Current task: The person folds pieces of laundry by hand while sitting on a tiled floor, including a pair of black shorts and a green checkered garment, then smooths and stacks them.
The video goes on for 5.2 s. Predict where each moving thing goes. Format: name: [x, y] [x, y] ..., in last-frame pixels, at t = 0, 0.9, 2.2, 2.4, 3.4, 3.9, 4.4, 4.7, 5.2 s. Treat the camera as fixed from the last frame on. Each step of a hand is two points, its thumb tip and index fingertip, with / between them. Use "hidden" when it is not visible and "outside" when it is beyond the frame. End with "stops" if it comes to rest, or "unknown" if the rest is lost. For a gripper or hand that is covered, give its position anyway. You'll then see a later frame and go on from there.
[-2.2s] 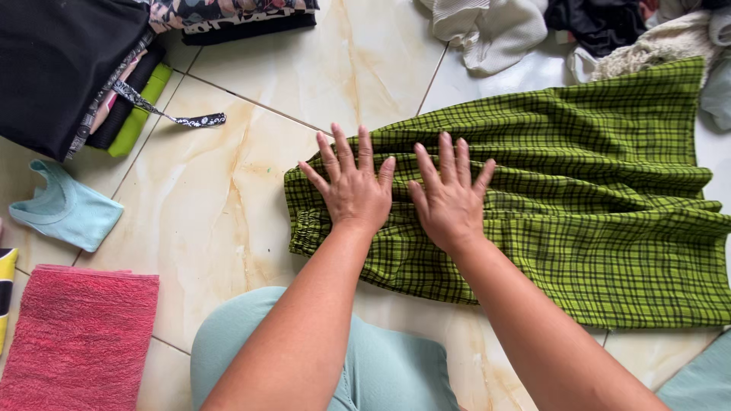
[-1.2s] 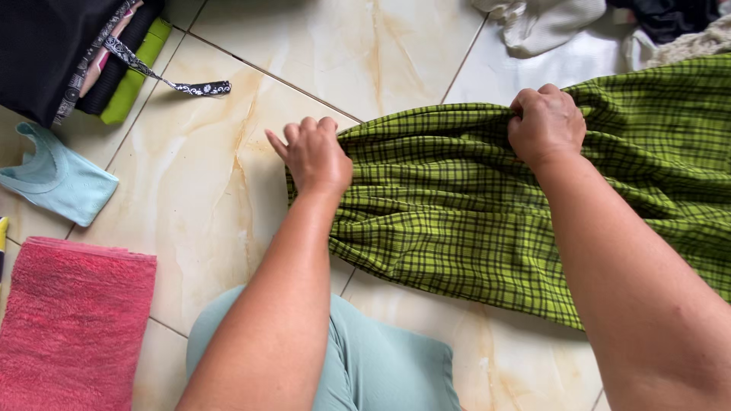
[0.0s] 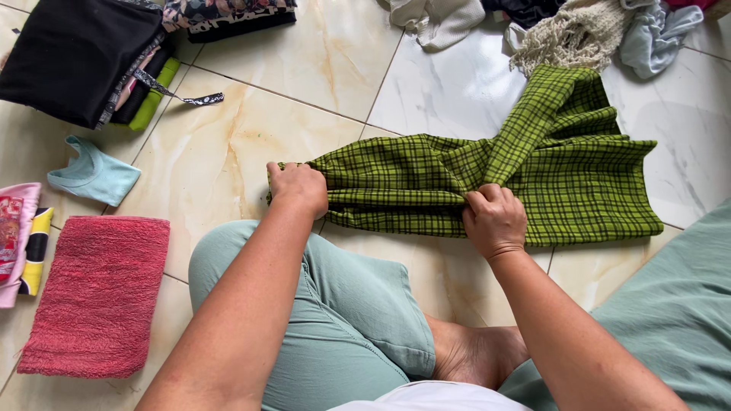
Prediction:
green checkered garment: [480, 180] [469, 187] [447, 198] [444, 197] [452, 198] [441, 195] [441, 195] [437, 194] [478, 172]
left hand: [311, 202]/[312, 191] [387, 184]/[358, 159] [450, 230]/[448, 179] [476, 248]/[482, 210] [482, 254]/[482, 229] [492, 236]/[480, 186] [464, 217]/[444, 164] [457, 194]/[437, 152] [438, 162]/[425, 131]
right hand: [468, 208]/[469, 201] [429, 209]/[437, 189] [555, 230]/[569, 217] [554, 209]/[590, 204] [603, 233]/[628, 228] [518, 215]/[549, 185] [568, 162]/[570, 138] [556, 155]/[560, 160] [502, 149]/[514, 129]

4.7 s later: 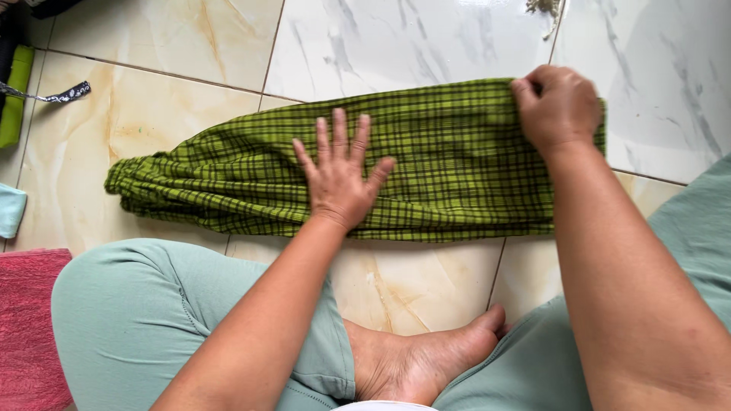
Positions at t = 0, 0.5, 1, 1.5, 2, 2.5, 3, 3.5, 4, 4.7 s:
green checkered garment: [377, 166] [403, 139] [403, 139] [403, 139] [403, 139] [403, 139] [403, 139] [374, 136] [368, 141] [343, 154]
left hand: [392, 165]/[363, 116] [357, 134]/[337, 95] [317, 133]/[283, 107] [359, 156]/[336, 116] [366, 160]/[358, 121] [347, 178]/[337, 132] [296, 184]/[276, 123] [266, 169]/[254, 120] [264, 167]/[258, 160] [176, 77]/[250, 111]
right hand: [517, 85]/[525, 90] [438, 97]/[453, 64] [472, 99]/[491, 61] [407, 144]/[426, 104] [369, 144]/[381, 103] [365, 151]/[378, 112] [300, 175]/[306, 134] [276, 180]/[278, 138] [251, 212]/[258, 155] [272, 176]/[266, 169]

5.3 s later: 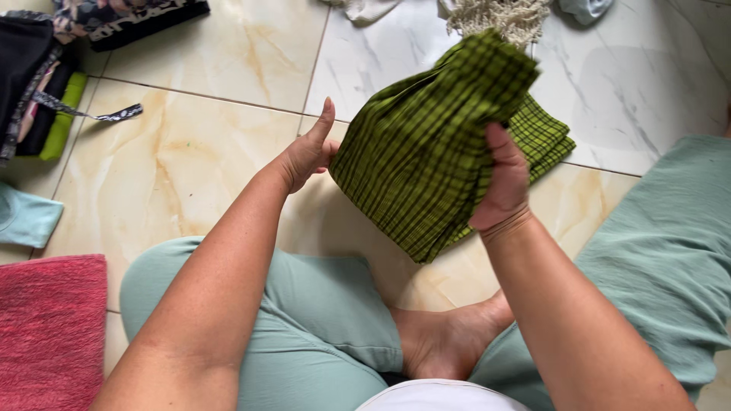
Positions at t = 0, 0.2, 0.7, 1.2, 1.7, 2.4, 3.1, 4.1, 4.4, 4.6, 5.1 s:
green checkered garment: [440, 148] [455, 155] [470, 158] [471, 142] [452, 138] [452, 138] [452, 138] [440, 152] [450, 181] [448, 184] [456, 168]
left hand: [329, 103]/[359, 155] [367, 130]/[365, 156] [397, 188]/[380, 194] [451, 210]/[439, 163] [454, 205]/[443, 159] [441, 175]/[433, 134] [437, 210]/[431, 171] [371, 207]/[404, 178] [392, 183]/[397, 195] [401, 179]/[401, 198] [398, 176]/[399, 176]
right hand: [495, 124]/[455, 119] [543, 120]/[500, 116] [522, 117]/[534, 105] [464, 130]/[486, 97] [408, 110]/[407, 84] [423, 153]/[433, 118] [441, 194]/[447, 162] [499, 201]/[459, 181] [502, 175]/[487, 183] [509, 165]/[487, 171] [501, 173]/[493, 169]

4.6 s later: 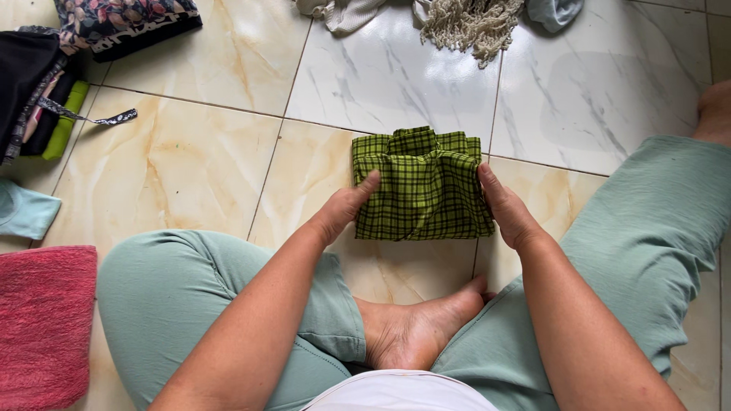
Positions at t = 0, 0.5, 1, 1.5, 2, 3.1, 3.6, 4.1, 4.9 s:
green checkered garment: [420, 188] [424, 172] [428, 109] [403, 91] outside [379, 148] [380, 150] [380, 150] [391, 183]
left hand: [378, 185]/[382, 205] [374, 181]/[378, 183] [371, 100]/[380, 97] [302, 41]/[320, 35] outside [373, 163]/[360, 140] [377, 184]/[364, 154] [330, 187]/[356, 155] [345, 210]/[343, 210]
right hand: [482, 172]/[466, 180] [472, 179]/[466, 176] [485, 104]/[484, 85] [522, 52]/[514, 12] outside [404, 154]/[399, 140] [392, 185]/[404, 154] [448, 190]/[423, 160] [448, 186]/[447, 194]

